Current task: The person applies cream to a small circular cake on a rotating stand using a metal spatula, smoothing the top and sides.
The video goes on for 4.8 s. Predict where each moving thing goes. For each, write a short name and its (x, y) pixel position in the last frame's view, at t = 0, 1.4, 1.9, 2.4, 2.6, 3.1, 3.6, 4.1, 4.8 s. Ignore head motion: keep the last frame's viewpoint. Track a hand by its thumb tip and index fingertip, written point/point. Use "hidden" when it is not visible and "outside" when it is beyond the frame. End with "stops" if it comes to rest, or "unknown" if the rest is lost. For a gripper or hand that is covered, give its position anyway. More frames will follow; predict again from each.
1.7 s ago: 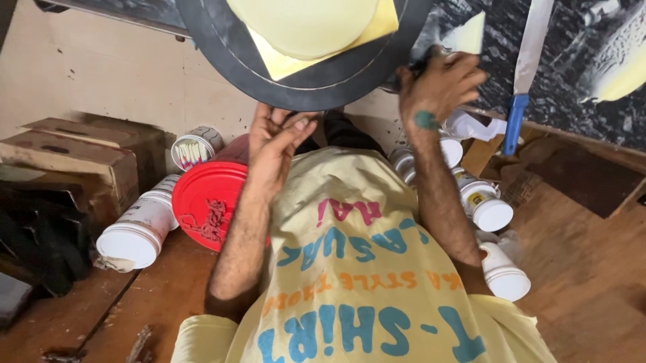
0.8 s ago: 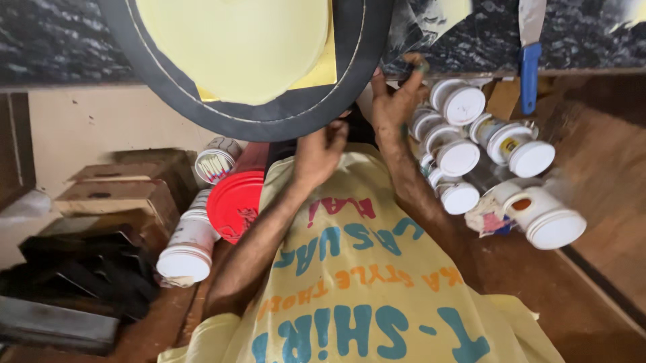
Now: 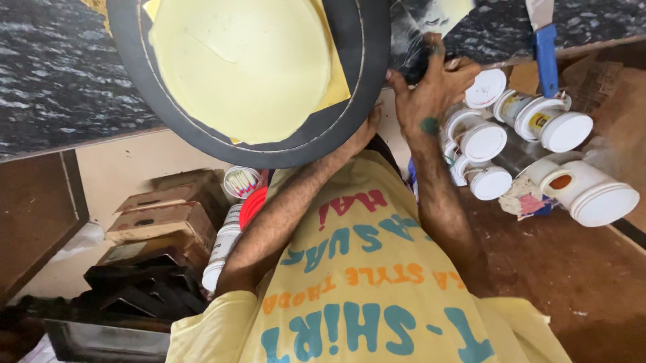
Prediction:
dark round cake turntable: (249, 50) (209, 78) (205, 72) (194, 73) (192, 60) (201, 56) (194, 73) (200, 71) (202, 66)
round cream cake on gold board: (240, 55) (203, 75) (202, 63) (196, 67) (191, 50) (194, 58) (194, 76) (196, 70) (201, 68)
flat metal scraper: (412, 56) (377, 31) (315, 143) (313, 136) (340, 90) (304, 42) (287, 54) (292, 47) (293, 47)
left hand: (377, 107)/(370, 98) (219, 152)/(158, 136) (233, 140)/(172, 126) (222, 136)/(173, 118) (221, 144)/(175, 145) (270, 164)/(247, 133) (296, 191)/(279, 145) (292, 196)/(267, 151) (295, 200)/(276, 150)
right hand: (388, 74)/(434, 34) (365, 37)/(375, 25) (303, 168)/(295, 154) (298, 163)/(300, 150) (328, 124)/(328, 107) (322, 104)/(283, 92) (280, 99)/(257, 89) (285, 82)/(261, 77) (293, 77)/(267, 76)

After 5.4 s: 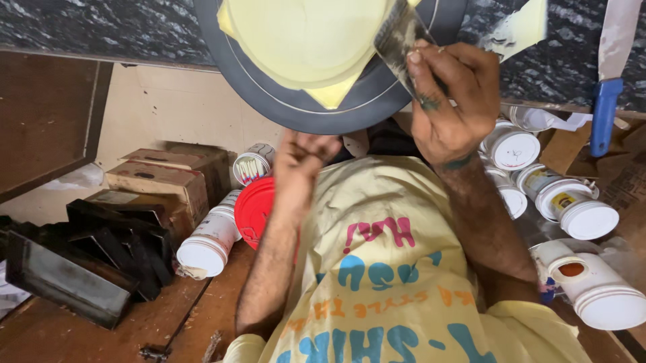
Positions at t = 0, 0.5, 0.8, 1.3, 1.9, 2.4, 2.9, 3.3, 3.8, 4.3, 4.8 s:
dark round cake turntable: (328, 25) (325, 19) (331, 18) (325, 20) (322, 14) (318, 5) (319, 5) (315, 12) outside (331, 1) (332, 7)
round cream cake on gold board: (308, 25) (309, 22) (311, 17) (304, 22) (295, 10) outside (296, 2) (292, 10) outside (308, 0) (315, 4)
flat metal scraper: (404, 42) (406, 43) (404, 46) (396, 56) (392, 84) (523, 82) hidden hidden hidden outside outside
blue-handled metal spatula: (613, 55) (613, 55) (613, 55) (613, 55) (613, 55) (613, 55) (599, 46) outside (516, 72) (589, 18) outside
left hand: (318, 167)/(307, 115) (343, 178)/(342, 124) (295, 149)/(262, 103) (281, 137)/(254, 102) (338, 182)/(328, 126) (274, 97)/(271, 80) (257, 87)/(249, 61) (243, 75)/(248, 56) (248, 58)/(260, 49) (243, 57)/(255, 53) (243, 63)/(256, 61)
right hand: (413, 71)/(409, 50) (419, 81)/(416, 54) (413, 88)/(409, 60) (408, 94)/(403, 69) (412, 118)/(410, 94) (520, 119)/(515, 93) (567, 129)/(614, 97) outside (500, 147)/(503, 141) (540, 99)/(571, 67) (615, 68)/outside

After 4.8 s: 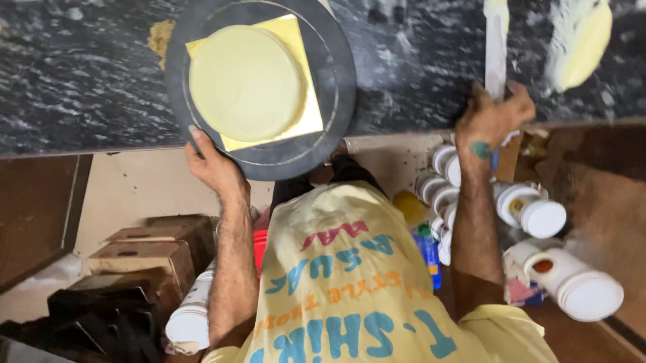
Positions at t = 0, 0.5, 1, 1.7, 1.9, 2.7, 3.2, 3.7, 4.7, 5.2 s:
dark round cake turntable: (259, 83) (260, 93) (269, 104) (267, 109) (261, 110) (262, 105) (270, 106) (266, 104) (261, 77) (260, 80)
round cream cake on gold board: (245, 83) (248, 100) (250, 106) (235, 114) (228, 114) (230, 108) (234, 107) (239, 108) (260, 75) (262, 77)
flat metal scraper: (387, 10) (387, 10) (387, 10) (387, 10) (387, 10) (387, 10) (387, 10) (387, 10) (387, 10) outside
blue-handled metal spatula: (496, 61) (453, 72) stops
serrated triangular icing comb: (325, 5) (336, 15) (355, 83) (325, 108) (325, 108) (320, 102) (317, 103) (317, 106) (397, 73) outside
left hand: (194, 134)/(207, 131) (186, 140)/(199, 135) (175, 98)/(179, 93) (253, 170)/(275, 159) (192, 151)/(208, 141) (204, 167)/(236, 150) (234, 148)/(236, 143) (246, 185)/(217, 153) (249, 149)/(243, 139) (246, 153)/(237, 143)
right hand: (480, 88)/(513, 80) (342, 11)/(347, 5) (381, 88)/(386, 76) (336, 130)/(336, 114) (336, 132)/(338, 114) (337, 133)/(338, 116) (333, 134)/(335, 117) (333, 137)/(335, 120) (427, 93)/(419, 84) (375, 6)/outside

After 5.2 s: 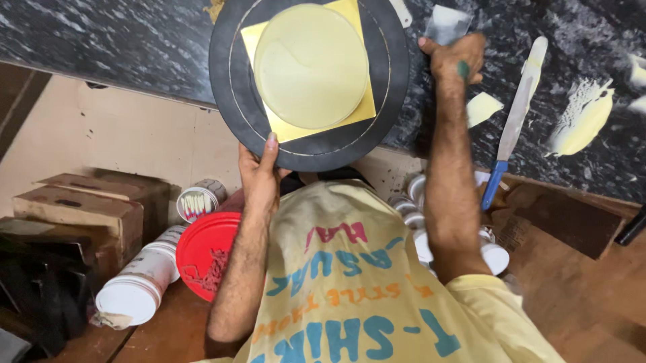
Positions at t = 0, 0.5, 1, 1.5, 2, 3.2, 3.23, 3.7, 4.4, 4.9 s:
dark round cake turntable: (309, 69) (307, 81) (303, 99) (301, 103) (293, 97) (303, 93) (303, 94) (309, 94) stops
round cream cake on gold board: (311, 67) (311, 78) (305, 99) (301, 103) (292, 96) (282, 84) (283, 86) (286, 84) stops
flat metal scraper: (446, 27) (419, 117) (372, 107) (367, 112) (364, 112) (421, 111) (416, 116) (424, 114) (422, 107) (397, 108)
left hand: (271, 136)/(260, 121) (241, 106)/(233, 94) (221, 79)/(204, 65) (296, 178)/(286, 147) (278, 170)/(262, 136) (269, 165)/(253, 136) (270, 166)/(253, 136) (286, 177)/(274, 143) (284, 174)/(269, 139) (282, 174)/(269, 138)
right hand: (423, 39)/(471, 36) (428, 122)/(430, 116) (395, 85)/(398, 99) (390, 101)/(386, 104) (383, 108)/(383, 108) (415, 131)/(424, 125) (411, 134)/(420, 126) (420, 133)/(426, 120) (424, 127)/(432, 114) (414, 132)/(418, 121)

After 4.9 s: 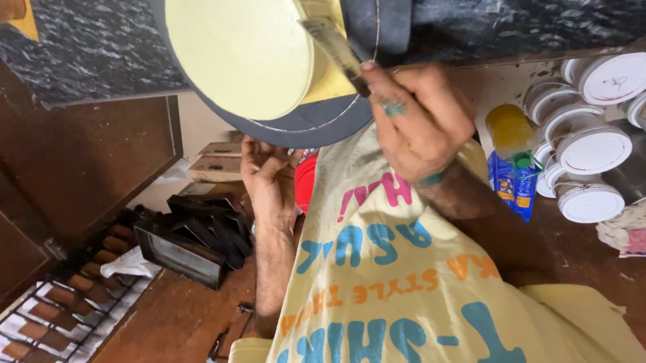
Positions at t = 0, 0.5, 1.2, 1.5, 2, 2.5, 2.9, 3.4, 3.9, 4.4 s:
dark round cake turntable: (275, 42) (269, 40) (268, 41) (269, 40) (276, 37) (274, 39) (272, 35) (268, 35) (269, 37) (261, 37)
round cream cake on gold board: (241, 48) (234, 44) (229, 46) (228, 46) (231, 44) (236, 47) (234, 44) (232, 46) stops
flat metal scraper: (335, 52) (366, 40) (353, 31) (320, 44) (382, 17) (322, 51) (334, 45) (351, 40) (369, 22) (323, 46)
right hand: (401, 63)/(398, 45) (380, 75)/(379, 52) (390, 50)/(390, 34) (358, 71)/(359, 58) (396, 49)/(393, 32) (371, 71)/(372, 57) (395, 59)/(396, 53) (371, 72)/(373, 55) (397, 41)/(401, 28) (366, 76)/(365, 64)

